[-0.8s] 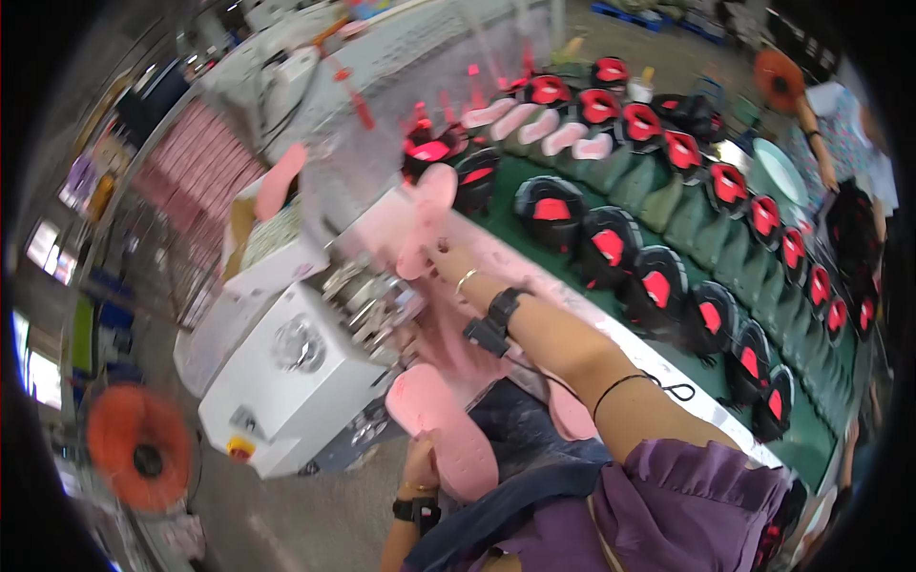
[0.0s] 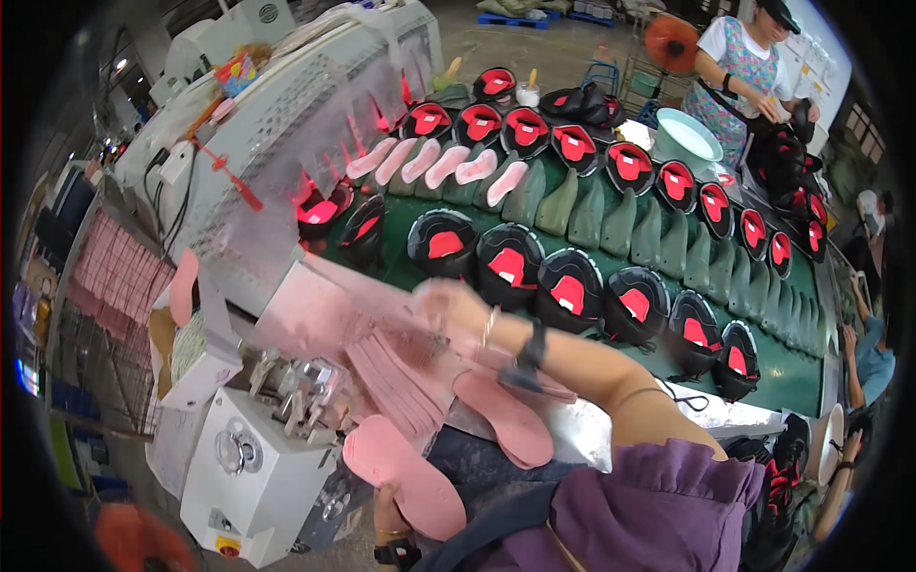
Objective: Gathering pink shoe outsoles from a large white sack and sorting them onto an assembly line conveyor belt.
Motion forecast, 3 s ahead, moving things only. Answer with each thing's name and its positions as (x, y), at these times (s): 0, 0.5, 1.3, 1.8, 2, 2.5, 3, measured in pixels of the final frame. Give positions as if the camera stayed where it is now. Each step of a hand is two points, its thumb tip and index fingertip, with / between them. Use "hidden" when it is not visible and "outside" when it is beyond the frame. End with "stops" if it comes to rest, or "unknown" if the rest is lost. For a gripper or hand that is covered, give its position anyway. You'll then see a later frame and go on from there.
stack of pink insoles: (405, 476) (407, 500) (409, 503) (411, 493) (413, 491) (408, 490) (416, 516)
pink insole: hidden (374, 413) (327, 356) (462, 239) (564, 199) (545, 190) (545, 190)
pink insole: hidden hidden hidden hidden hidden (425, 485) (381, 388)
left hand: (394, 485)/(398, 468) (391, 495)/(403, 477) (396, 505)/(402, 496) (402, 494)/(405, 478) (401, 499)/(402, 480) (399, 483)/(407, 470) (399, 512)/(413, 491)
right hand: (427, 313)/(425, 309) (372, 380)/(377, 369) (350, 358)/(363, 349) (475, 253)/(483, 248) (534, 221)/(539, 214) (422, 468)/(419, 458) (374, 376)/(374, 352)

